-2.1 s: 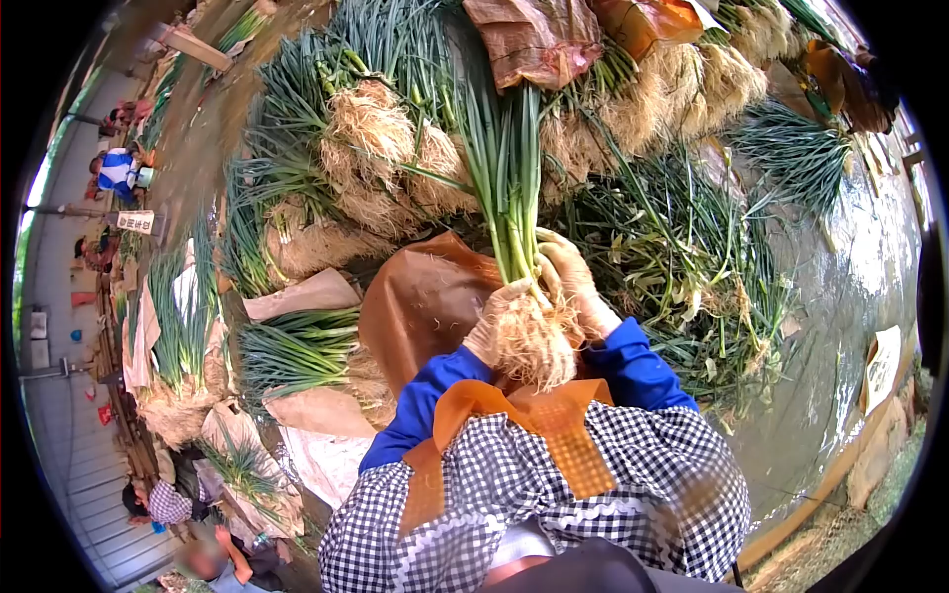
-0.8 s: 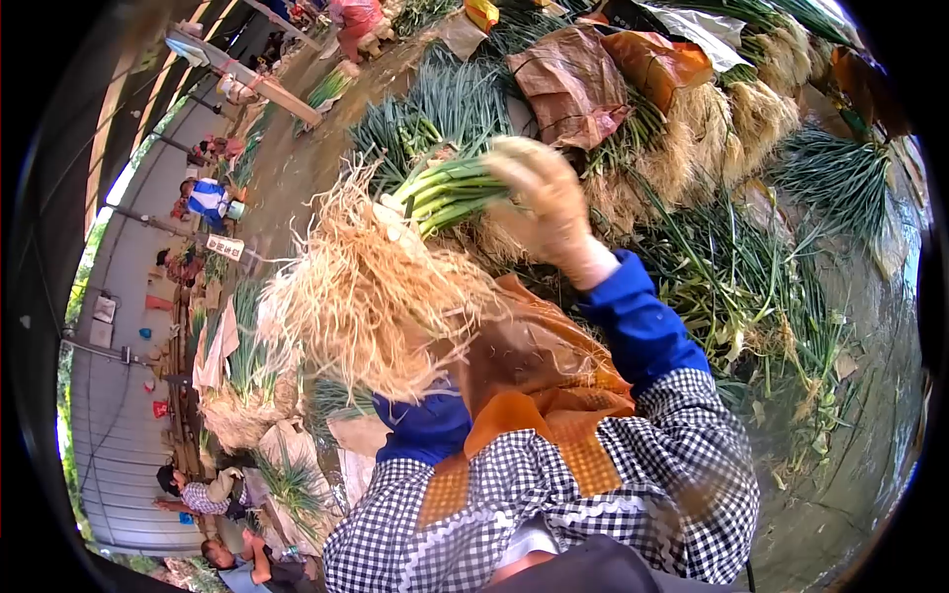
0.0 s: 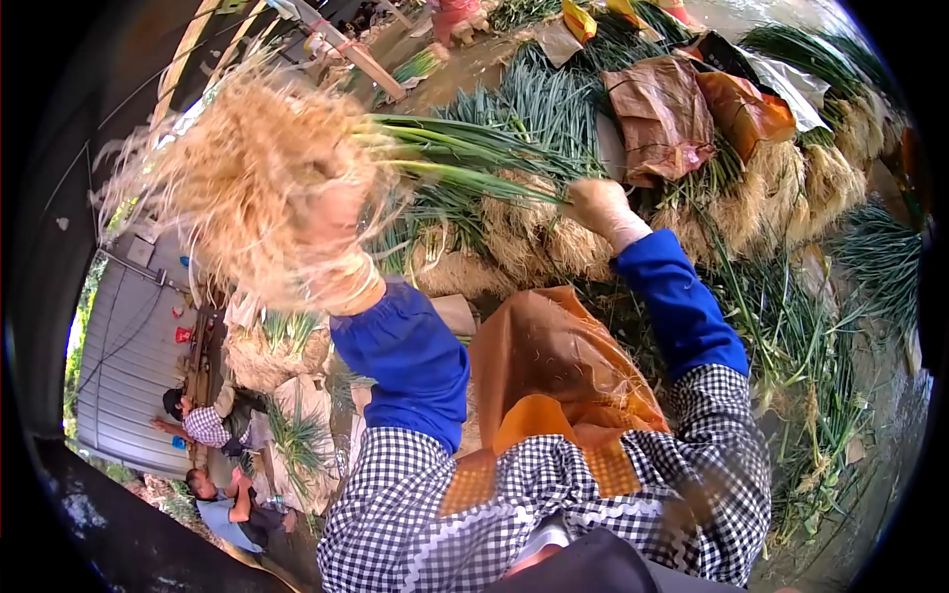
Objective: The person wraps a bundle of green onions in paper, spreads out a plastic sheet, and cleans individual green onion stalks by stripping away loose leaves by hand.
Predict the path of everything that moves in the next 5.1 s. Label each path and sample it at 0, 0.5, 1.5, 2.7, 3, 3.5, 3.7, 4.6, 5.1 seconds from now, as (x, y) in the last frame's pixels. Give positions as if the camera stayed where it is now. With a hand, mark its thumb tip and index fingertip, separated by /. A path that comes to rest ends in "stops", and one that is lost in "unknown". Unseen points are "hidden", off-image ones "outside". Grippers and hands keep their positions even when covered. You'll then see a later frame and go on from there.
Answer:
thick bunch of green onions: (378, 145) (268, 179) (416, 374) (420, 364) (420, 364) (420, 364) (420, 381) hidden hidden
green onion bundle in brown paper: (412, 345) (412, 345) (412, 345) (412, 345) (375, 367) (381, 378) (366, 390) (355, 398) (340, 416)
left hand: (327, 163)/(341, 141) (249, 209)/(263, 188) (443, 363)/(449, 363) (450, 352)/(443, 345) (430, 407)/(418, 407) (441, 421)/(428, 422) (400, 455)/(402, 451) (412, 374)/(417, 378) (386, 396)/(387, 393)
right hand: (562, 212)/(570, 199) (575, 238)/(577, 234) (534, 294)/(541, 288) (536, 175)/(543, 175) (448, 306)/(455, 302) (452, 302)/(458, 299) (453, 305)/(451, 312) (440, 392)/(443, 394) (441, 329)/(444, 333)

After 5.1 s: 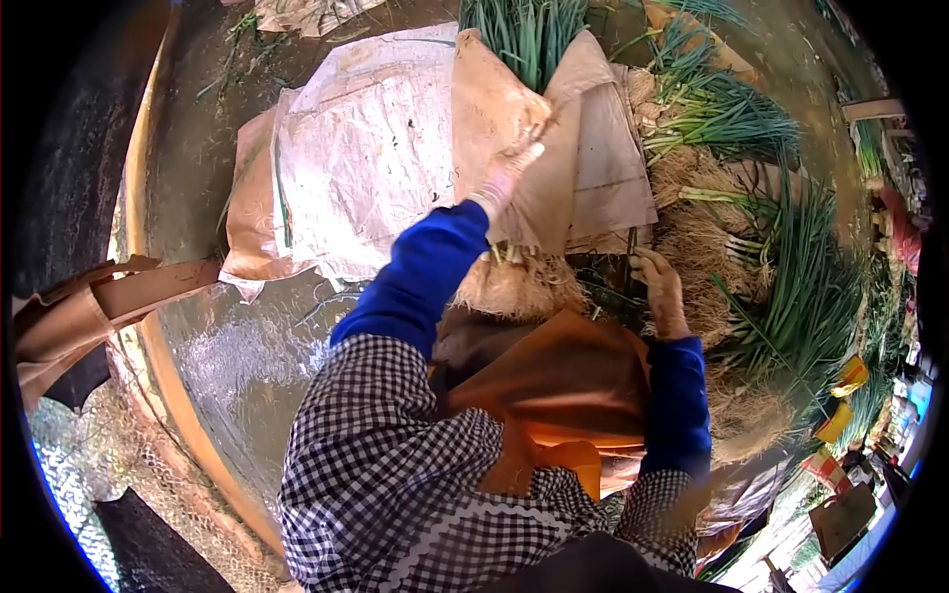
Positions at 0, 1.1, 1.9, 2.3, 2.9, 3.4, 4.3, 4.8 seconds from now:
green onion bundle in brown paper: (526, 163) (268, 409) (210, 321) (233, 302) (245, 292) stops
orange-red plastic sheet: (741, 501) (741, 501) (741, 501) (741, 501) (741, 501) (741, 501) (800, 453) (800, 420)
left hand: (538, 151)/(536, 139) (216, 428)/(196, 420) (185, 345)/(185, 343) (195, 303)/(200, 297) (407, 216)/(394, 192) (612, 333)/(621, 317) (743, 354)/(768, 335) (810, 374)/(814, 340)
right hand: (646, 259)/(637, 251) (545, 183)/(540, 170) (477, 127)/(482, 130) (519, 185)/(527, 181) (661, 314)/(668, 303) (730, 353)/(766, 362) (791, 411)/(797, 406) (742, 420)/(759, 443)

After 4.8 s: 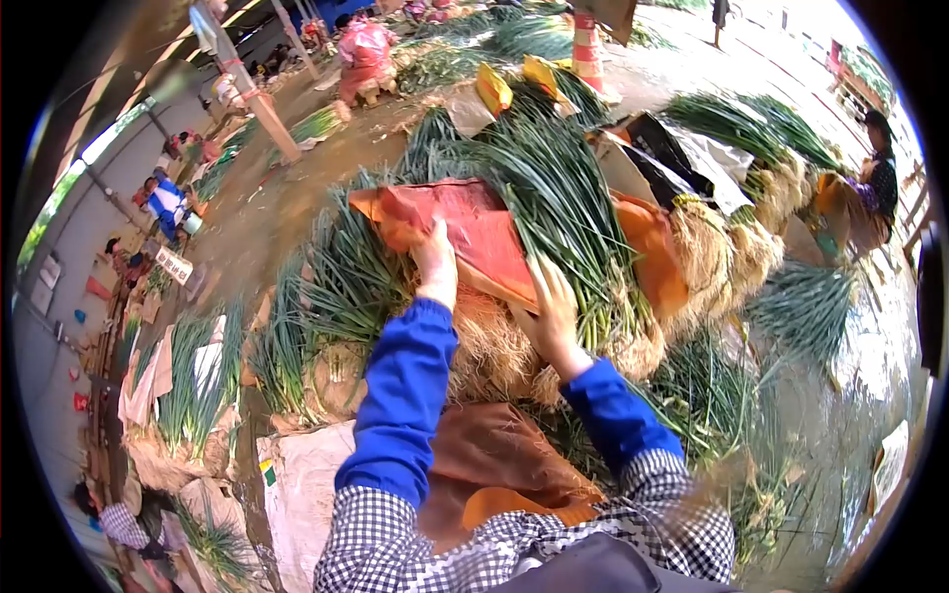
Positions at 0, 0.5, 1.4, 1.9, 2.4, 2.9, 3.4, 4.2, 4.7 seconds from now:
orange-red plastic sheet: (460, 230) (255, 284) (348, 531) (346, 503) stops
small bunch of green onions: hidden hidden hidden hidden (623, 328) (638, 314) (625, 372) (602, 375) (610, 372)
left hand: (437, 214)/(410, 218) (120, 358)/(113, 332) outside (419, 471)/(387, 457) (341, 318)/(306, 301) (590, 405)/(598, 394) (616, 436)/(618, 432) (591, 417)/(597, 420) (595, 424)/(605, 431)
right hand: (515, 303)/(534, 260) (480, 271)/(468, 248) (443, 333)/(428, 311) (573, 379)/(564, 354) (593, 367)/(600, 367) (644, 329)/(643, 330) (626, 381)/(626, 386) (616, 413)/(612, 423) (611, 360)/(613, 354)

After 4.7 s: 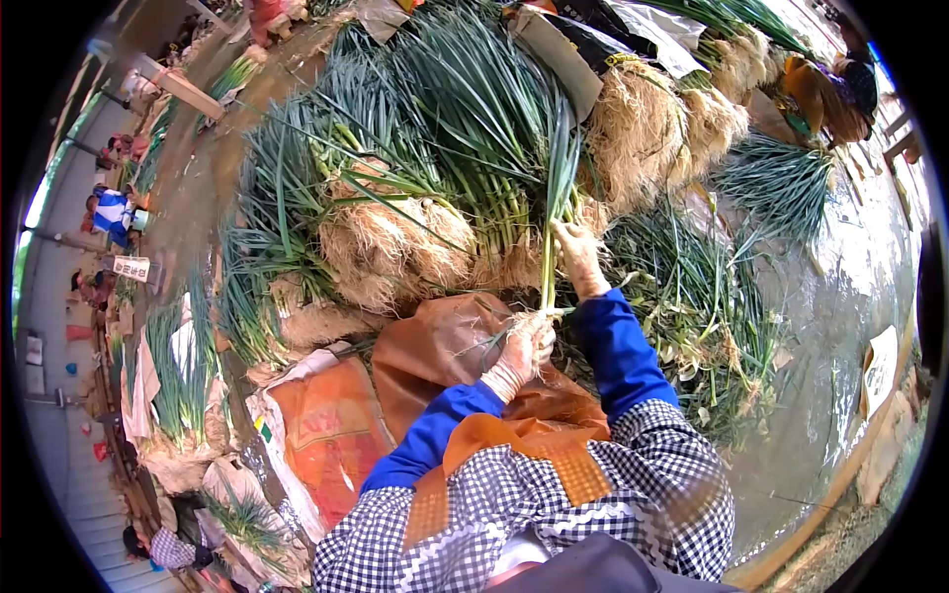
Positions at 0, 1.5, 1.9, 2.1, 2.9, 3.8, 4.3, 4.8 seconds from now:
small bunch of green onions: (550, 249) (544, 256) (538, 254) (547, 255) (544, 257) (544, 256) (531, 254) (534, 256)
left hand: (542, 309)/(555, 316) (537, 320)/(544, 318) (524, 311)/(531, 311) (541, 318)/(545, 319) (529, 313)/(541, 313) (536, 312)/(551, 327) (529, 308)/(540, 320) (527, 309)/(545, 315)
right hand: (550, 236)/(553, 229) (555, 243)/(561, 235) (555, 319)/(559, 332) (558, 243)/(570, 245) (556, 250)/(546, 244) (553, 269)/(557, 271) (617, 318)/(629, 307) (559, 316)/(569, 312)

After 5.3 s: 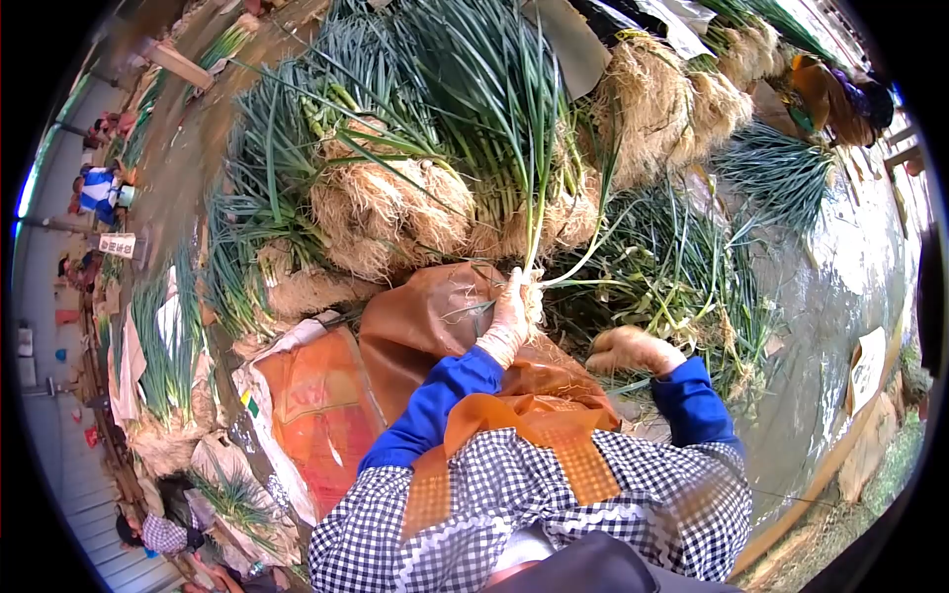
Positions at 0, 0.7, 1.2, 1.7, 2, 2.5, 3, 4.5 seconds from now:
small bunch of green onions: (534, 222) (525, 221) (477, 185) (474, 201) (506, 225) (499, 229) (500, 233) (523, 229)
left hand: (517, 266)/(537, 275) (545, 287)/(563, 282) (503, 239)/(508, 235) (491, 256)/(500, 258) (552, 294)/(549, 289) (535, 285)/(538, 284) (542, 294)/(541, 296) (533, 290)/(526, 282)
right hand: (594, 357)/(603, 347) (661, 292)/(667, 298) (547, 179)/(562, 179) (582, 221)/(575, 226) (546, 248)/(546, 251) (654, 288)/(654, 298) (549, 242)/(553, 256) (542, 317)/(557, 319)

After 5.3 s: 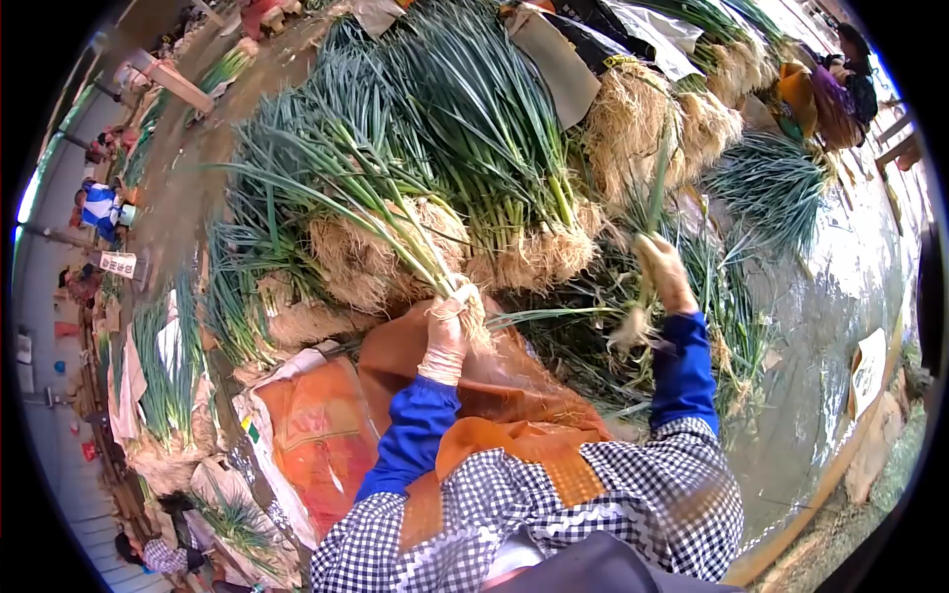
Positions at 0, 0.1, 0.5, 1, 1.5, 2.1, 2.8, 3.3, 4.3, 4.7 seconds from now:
small bunch of green onions: (415, 245) (416, 244) (422, 239) (489, 279) (511, 269) (510, 263) (503, 260) (461, 264) (512, 280) (510, 284)
single green onion stalk: (649, 245) (682, 256) hidden hidden hidden hidden hidden hidden hidden hidden
single green onion stalk: hidden hidden hidden hidden hidden hidden hidden (612, 251) (548, 263) (548, 264)
left hand: (461, 287)/(459, 282) (460, 282)/(462, 280) (458, 286)/(465, 291) (544, 327)/(533, 328) (525, 322)/(538, 322) (516, 321)/(529, 317) (516, 308)/(526, 312) (499, 322)/(516, 312) (536, 343)/(545, 340) (537, 345)/(546, 343)
right hand: (634, 233)/(630, 240) (669, 268)/(673, 277) (570, 183)/(574, 185) (538, 267)/(536, 276) (584, 273)/(578, 273) (621, 304)/(627, 300) (659, 312)/(667, 319) (598, 283)/(588, 290) (717, 244)/(724, 244) (536, 251)/(545, 262)

